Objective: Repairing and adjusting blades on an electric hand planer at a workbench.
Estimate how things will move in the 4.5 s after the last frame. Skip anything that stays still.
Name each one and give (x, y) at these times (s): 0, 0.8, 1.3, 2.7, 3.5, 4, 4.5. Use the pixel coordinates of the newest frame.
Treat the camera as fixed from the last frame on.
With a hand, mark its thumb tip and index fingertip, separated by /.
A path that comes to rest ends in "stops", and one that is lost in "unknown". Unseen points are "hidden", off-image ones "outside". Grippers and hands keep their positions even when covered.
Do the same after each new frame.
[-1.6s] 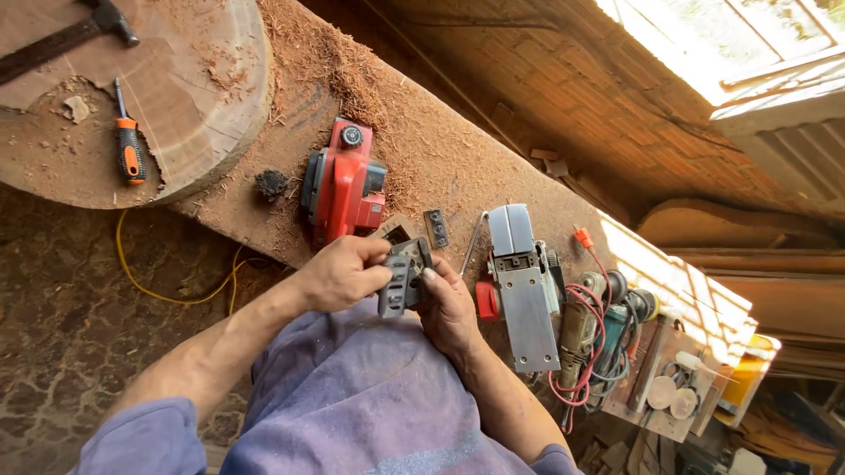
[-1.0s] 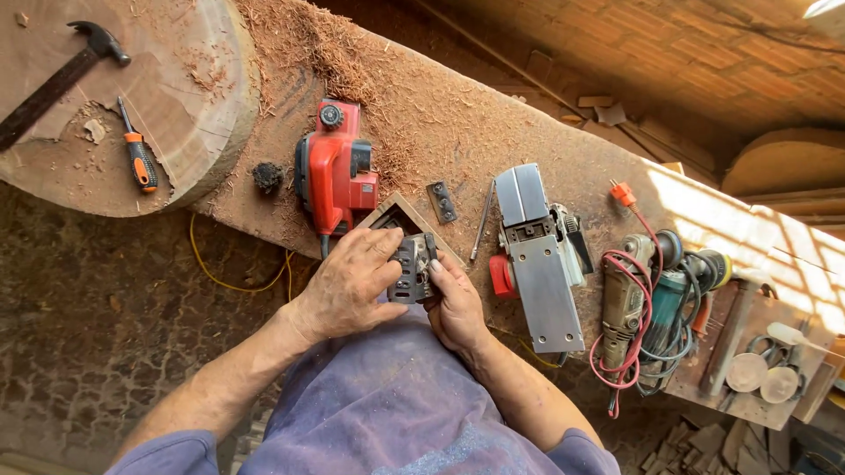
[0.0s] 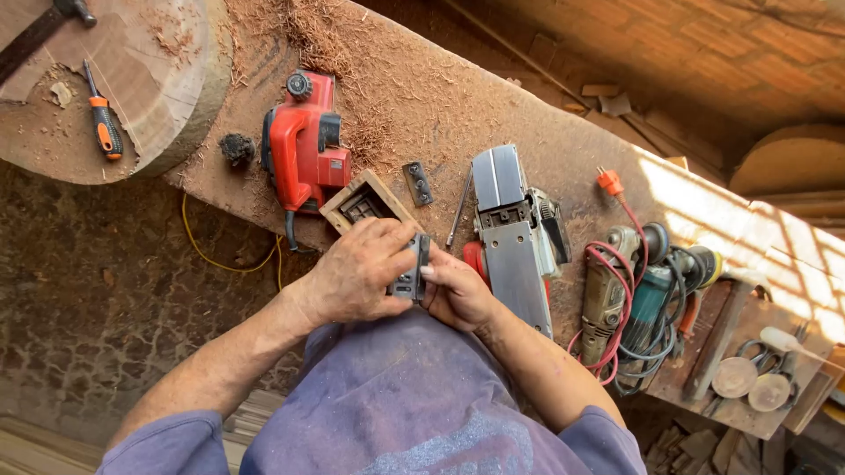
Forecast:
orange and black screwdriver: (100, 111) (100, 111) (100, 111) (262, 253) (339, 294) (348, 298) (320, 287)
slotted metal planer blade assembly: (411, 268) (399, 277) (358, 255) (384, 286) (404, 297) stops
dark blade-setting gauge: (421, 261) (389, 252) (370, 247) (399, 285) (419, 300) stops
left hand: (420, 304)/(411, 260) (388, 305)/(393, 266) (145, 148)/(126, 136) (225, 257)/(208, 236) (304, 318)/(281, 311) (320, 329)/(304, 305) (281, 315)/(282, 277)
right hand: (425, 270)/(403, 241) (382, 277)/(370, 258) (352, 257)/(351, 225) (372, 289)/(382, 254) (389, 299)/(405, 265) (389, 294)/(406, 263) (395, 302)/(407, 262)

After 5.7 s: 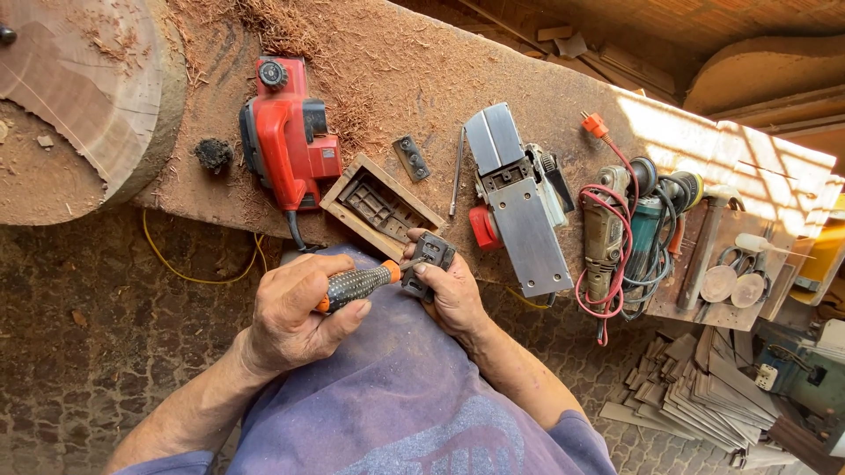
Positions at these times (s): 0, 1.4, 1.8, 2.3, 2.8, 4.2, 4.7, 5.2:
orange and black screwdriver: (372, 278) (412, 261) (452, 260) (462, 262) (467, 254) (469, 272) (475, 269) (459, 267)
slotted metal planer blade assembly: (426, 264) (456, 243) (497, 235) (505, 240) (490, 248) (501, 237) (497, 234) (489, 236)
dark blade-setting gauge: (442, 260) (467, 242) (507, 237) (514, 243) (503, 241) (511, 239) (508, 234) (500, 236)
left hand: (366, 303)/(342, 291) (410, 284)/(390, 289) (452, 283)/(429, 287) (465, 283)/(432, 294) (460, 276)/(452, 277) (467, 291)/(446, 300) (488, 285)/(461, 287) (466, 279)/(443, 280)
right hand: (416, 267)/(416, 231) (440, 249)/(435, 232) (480, 244)/(481, 212) (487, 247)/(488, 216) (486, 251)/(475, 220) (487, 242)/(488, 215) (483, 239)/(482, 212) (478, 243)/(476, 216)

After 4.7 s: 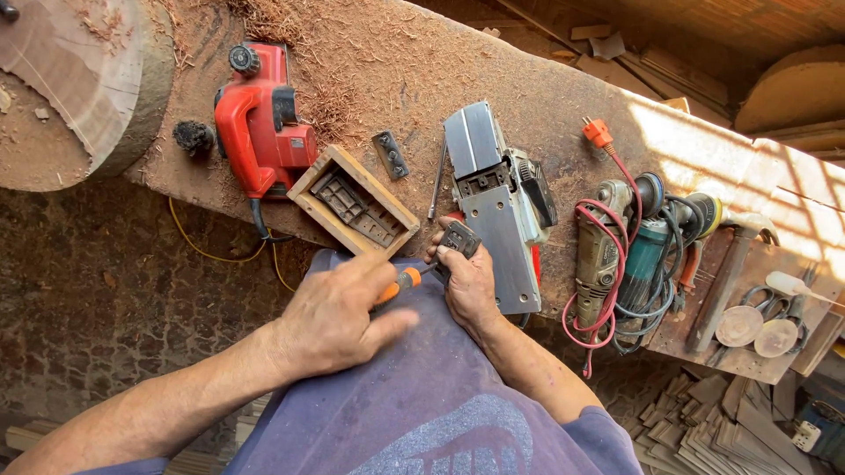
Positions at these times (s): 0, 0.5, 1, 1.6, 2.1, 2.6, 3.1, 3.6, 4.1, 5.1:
orange and black screwdriver: (400, 282) (392, 278) (395, 288) (284, 233) (246, 228) (252, 230) (238, 228) (247, 226) (246, 218) (255, 200)
slotted metal planer blade assembly: (457, 245) (450, 247) (446, 258) (327, 203) (285, 195) (291, 194) (293, 201) (292, 200) stops
dark blade-setting gauge: (469, 247) (460, 247) (455, 255) (330, 188) (295, 179) (297, 178) (298, 184) (295, 181) (294, 184) (305, 177)
left hand: (406, 302)/(388, 300) (392, 292)/(375, 290) (393, 302)/(376, 311) (276, 237)/(265, 236) (242, 218)/(229, 219) (247, 228)/(243, 239) (242, 231)/(223, 243) (246, 226)/(231, 240) (233, 208)/(233, 220) (251, 189)/(238, 208)
right hand: (440, 250)/(444, 220) (435, 253)/(439, 223) (432, 263)/(435, 235) (317, 203)/(308, 186) (278, 198)/(269, 176) (279, 200)/(271, 178) (285, 206)/(277, 183) (286, 207)/(278, 182) (283, 209)/(275, 181) (284, 201)/(277, 182)

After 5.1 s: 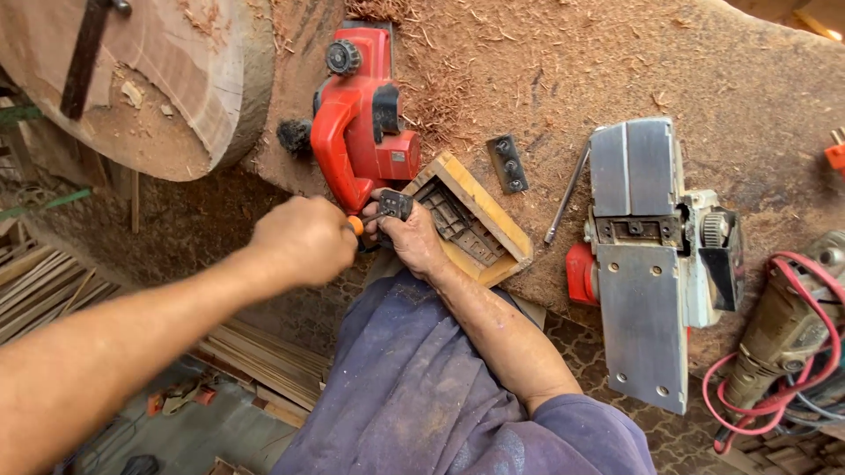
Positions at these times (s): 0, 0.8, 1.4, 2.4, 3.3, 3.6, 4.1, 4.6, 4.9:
orange and black screwdriver: (351, 226) (346, 228) (538, 209) (587, 212) stops
slotted metal planer blade assembly: (392, 210) (390, 211) (555, 298) (409, 352) outside (324, 471) outside outside (291, 474)
dark blade-setting gauge: (404, 210) (403, 211) (578, 287) (484, 301) (514, 200) stops
left hand: (345, 232)/(333, 244) (342, 238)/(325, 247) (515, 259)/(507, 256) (426, 391)/(399, 356) (257, 470)/(299, 470) (296, 448)/(336, 464) (299, 466)/(336, 470) outside outside
right hand: (382, 218)/(375, 194) (381, 220)/(376, 192) (537, 297)/(550, 285) (470, 313)/(470, 292) (358, 451)/(354, 417) outside (310, 423)/(313, 410) (324, 464)/(323, 453) (322, 454)/(321, 453)

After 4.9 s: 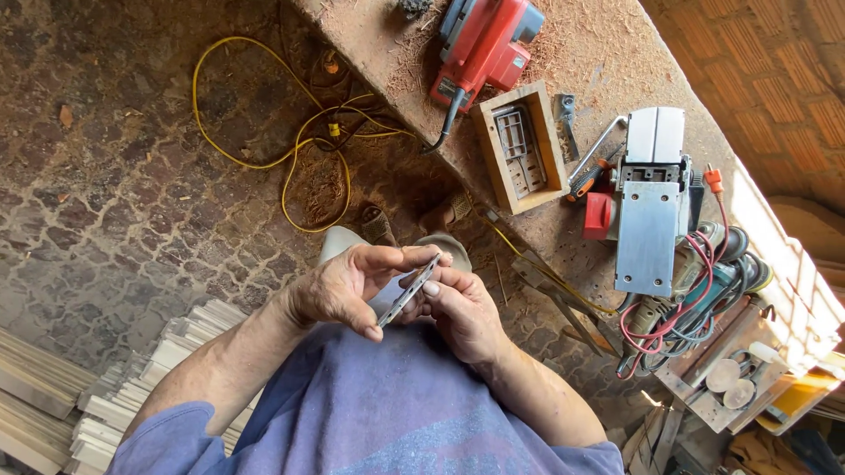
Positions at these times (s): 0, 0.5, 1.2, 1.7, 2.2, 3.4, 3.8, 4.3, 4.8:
slotted metal planer blade assembly: (409, 290) (396, 261) (524, 218) (745, 179) (704, 96) (808, 40) (793, 60) (758, 96) (756, 104)
left hand: (365, 343)/(390, 254) (378, 333)/(396, 236) (461, 263)/(466, 218) (601, 230)/(599, 223) (587, 163)/(590, 177) (686, 128)/(679, 138) (681, 143)/(684, 151) (659, 165)/(658, 180) (656, 171)/(646, 174)
right hand: (430, 285)/(418, 290) (411, 277)/(422, 262) (472, 291)/(492, 265) (634, 237)/(638, 229) (694, 168)/(705, 152) (709, 172)/(694, 164) (711, 169)/(694, 162) (712, 166)/(695, 160) (705, 172)/(691, 163)

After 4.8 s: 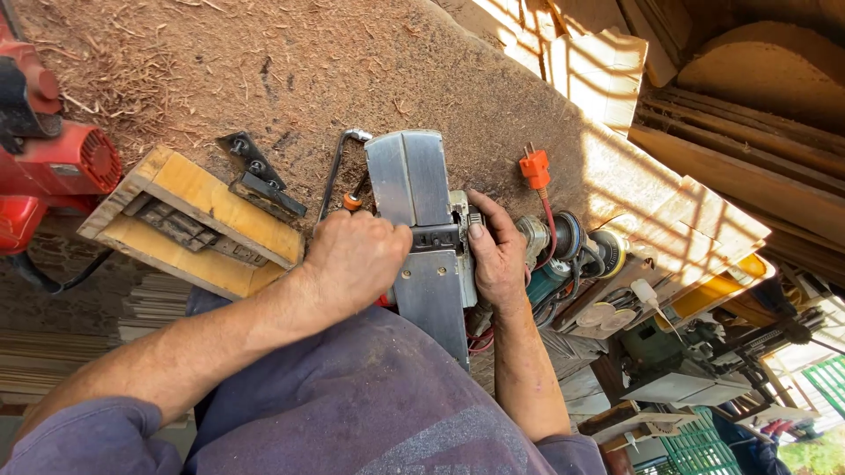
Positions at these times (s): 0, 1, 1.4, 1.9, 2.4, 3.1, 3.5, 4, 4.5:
slotted metal planer blade assembly: (429, 239) (414, 244) (409, 241) (409, 239) (424, 238) stops
L-shaped metal socket wrench: (333, 172) (333, 172) (333, 172) (333, 172) (342, 148) (337, 291) (384, 281) (331, 293) (343, 256)
left hand: (400, 241)/(386, 249) (390, 248)/(360, 246) (393, 246)/(356, 246) (363, 223)/(349, 233) (336, 168)/(338, 163) (365, 295)/(367, 285) (418, 279)/(424, 261) (376, 287)/(373, 295) (362, 255)/(374, 274)
right hand: (469, 230)/(468, 197) (450, 239)/(453, 192) (454, 230)/(456, 191) (447, 233)/(455, 185) (459, 229)/(466, 183) (478, 215)/(467, 185) (479, 219)/(466, 186) (473, 219)/(484, 183) (445, 258)/(461, 229)

